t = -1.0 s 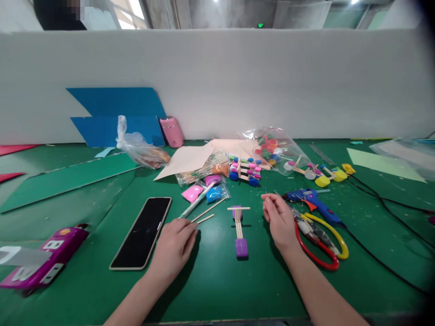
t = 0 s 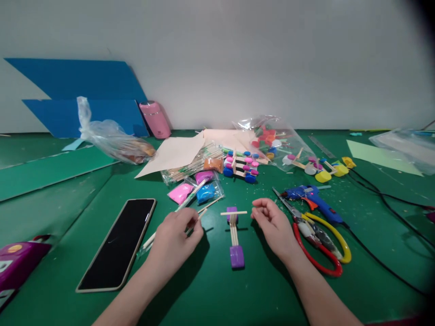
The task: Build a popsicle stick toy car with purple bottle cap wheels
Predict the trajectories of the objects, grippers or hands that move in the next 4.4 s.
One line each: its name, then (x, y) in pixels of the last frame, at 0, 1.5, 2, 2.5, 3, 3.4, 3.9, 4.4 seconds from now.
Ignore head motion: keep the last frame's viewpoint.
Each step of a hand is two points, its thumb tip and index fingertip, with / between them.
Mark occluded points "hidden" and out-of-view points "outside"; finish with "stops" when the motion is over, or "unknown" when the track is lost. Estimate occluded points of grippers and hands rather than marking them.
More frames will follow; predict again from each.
cream paper sheet: (174, 153) (174, 153) (174, 153) (174, 153) (174, 153) (174, 153) (171, 152) (175, 163)
left hand: (198, 222)/(199, 227) (202, 219)/(204, 219) (200, 218)/(202, 219) (200, 218)/(201, 219) (196, 217)/(197, 217) (197, 216)/(197, 215) (178, 161)/(185, 167) (179, 164)/(180, 160)
right hand: (254, 209)/(253, 206) (239, 228)/(241, 238) (236, 229)/(241, 242) (236, 229)/(241, 242) (234, 223)/(238, 236) (233, 223)/(235, 232) (266, 219)/(261, 225) (261, 209)/(253, 207)

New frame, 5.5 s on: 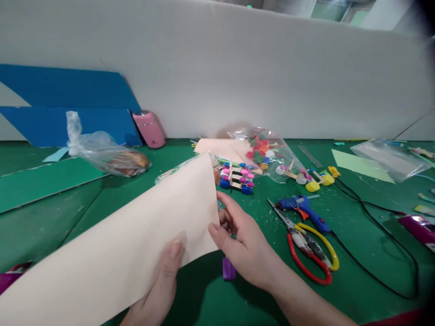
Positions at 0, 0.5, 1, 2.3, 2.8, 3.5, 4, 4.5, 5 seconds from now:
cream paper sheet: (139, 240) (155, 209) (174, 213) (158, 181) (186, 191) (206, 199) (191, 204) (166, 186) (163, 191)
right hand: (211, 228)/(212, 193) (222, 201)/(215, 183) (232, 224)/(228, 204) (252, 169)/(249, 165) (257, 126)/(250, 117) (227, 205)/(226, 210) (230, 208)/(229, 209) (252, 222)/(254, 201) (239, 275)/(238, 260)

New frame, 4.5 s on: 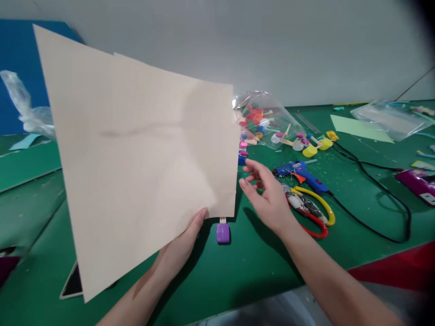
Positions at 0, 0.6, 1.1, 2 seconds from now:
cream paper sheet: (146, 158) (142, 163) (138, 165) (140, 175)
left hand: (201, 214)/(201, 212) (204, 212)/(212, 214) unknown
right hand: (241, 183)/(243, 164) (232, 238)/(230, 225) (237, 221)/(232, 215) (232, 216)/(229, 223)

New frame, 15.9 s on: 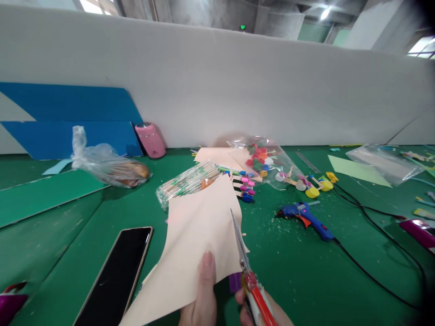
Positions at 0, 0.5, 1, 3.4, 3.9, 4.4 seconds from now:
cream paper sheet: (197, 237) (199, 240) (200, 243) (174, 212) (173, 213) (180, 208)
scissors with red and yellow handles: hidden (250, 279) (251, 277) (266, 281) (265, 284) (259, 272)
left hand: (206, 247)/(197, 239) (210, 256)/(206, 243) (217, 267)/(217, 250) (172, 234)/(175, 234) (172, 234)/(174, 233) (179, 230)/(191, 224)

